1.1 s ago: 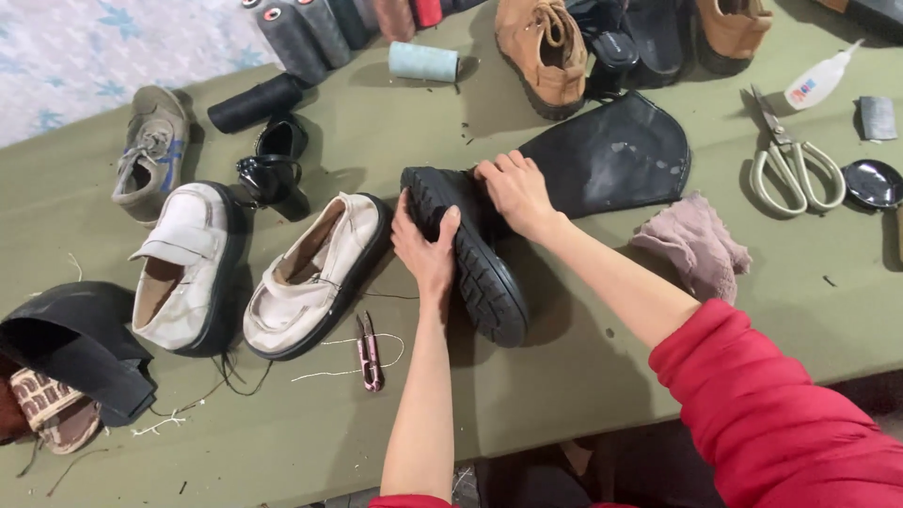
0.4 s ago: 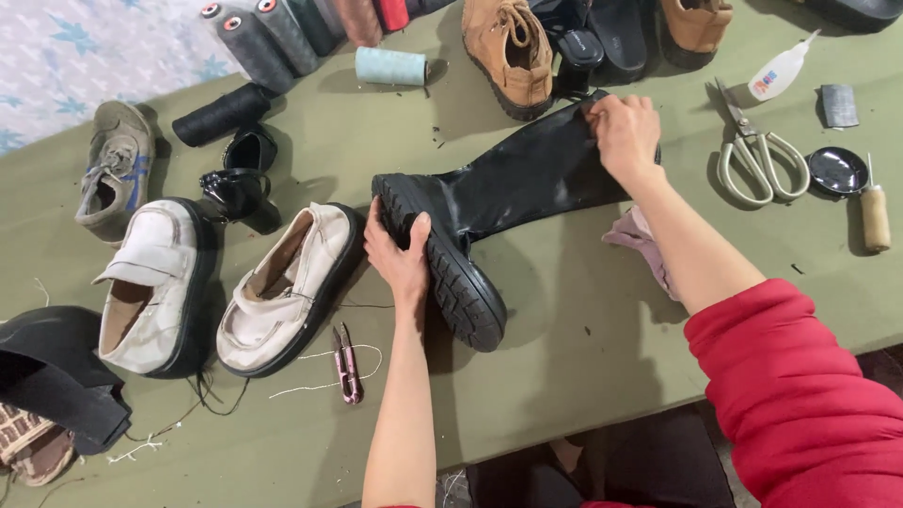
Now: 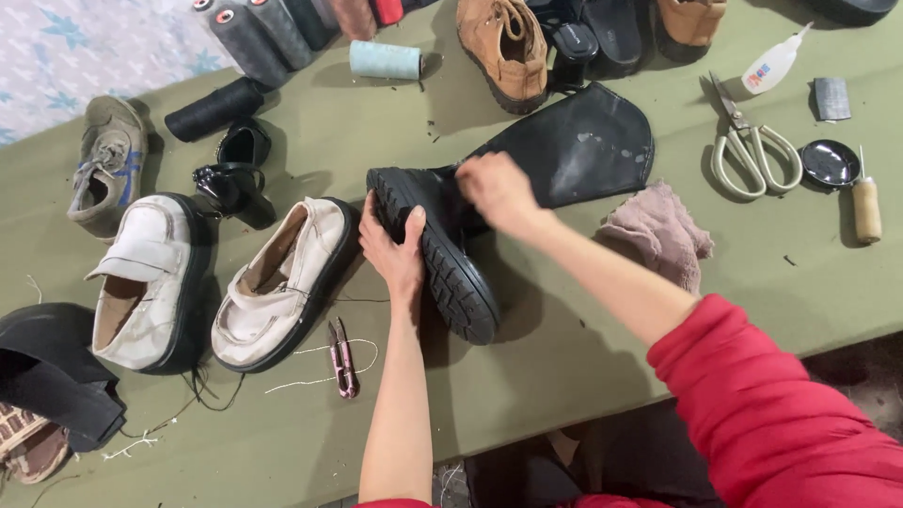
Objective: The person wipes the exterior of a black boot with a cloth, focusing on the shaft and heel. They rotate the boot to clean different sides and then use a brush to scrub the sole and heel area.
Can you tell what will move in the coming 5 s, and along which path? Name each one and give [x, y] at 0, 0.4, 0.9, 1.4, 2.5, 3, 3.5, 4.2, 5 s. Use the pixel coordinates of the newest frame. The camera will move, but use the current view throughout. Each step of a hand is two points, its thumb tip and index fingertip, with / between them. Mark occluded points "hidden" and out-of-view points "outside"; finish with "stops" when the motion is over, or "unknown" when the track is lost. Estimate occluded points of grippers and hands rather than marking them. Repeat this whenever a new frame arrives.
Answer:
tall black boot: [473, 212] [491, 190] [490, 188] [489, 187] [490, 189] [487, 187] [485, 186] [482, 170] [487, 185]
small brown shoe brush: [468, 179] [558, 144] [543, 146] [536, 157] [548, 171] [541, 164] [514, 192] [473, 204] [639, 171]
right hand: [473, 175]/[466, 172] [555, 142]/[554, 140] [555, 141]/[539, 138] [536, 154]/[532, 154] [546, 167]/[548, 171] [549, 156]/[544, 157] [511, 191]/[512, 194] [482, 199]/[476, 197] [644, 175]/[640, 167]

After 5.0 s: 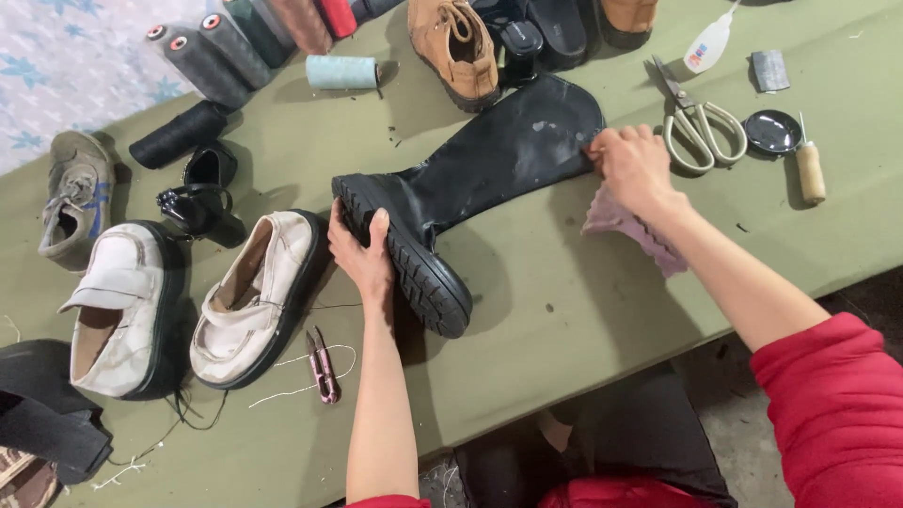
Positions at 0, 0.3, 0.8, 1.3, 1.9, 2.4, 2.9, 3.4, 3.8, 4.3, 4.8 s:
small brown shoe brush: [597, 155] [533, 146] [515, 148] [552, 122] [506, 136] [499, 122] [529, 116] [513, 184] [509, 187] [526, 174] [532, 171]
left hand: [385, 213]/[335, 201] [386, 212]/[335, 201] [386, 213]/[335, 201] [385, 212]/[335, 201] [385, 212]/[335, 201] [385, 210]/[336, 199] [389, 216]/[336, 204] [384, 222]/[328, 210] [355, 265]/[328, 252] [353, 270]/[326, 272] [352, 272]/[333, 261]
right hand: [602, 159]/[597, 151] [533, 135]/[529, 139] [510, 145]/[513, 144] [559, 106]/[555, 105] [503, 132]/[504, 131] [505, 122]/[497, 116] [528, 110]/[523, 107] [519, 185]/[508, 178] [516, 190]/[505, 182] [540, 178]/[528, 166] [547, 172]/[534, 165]

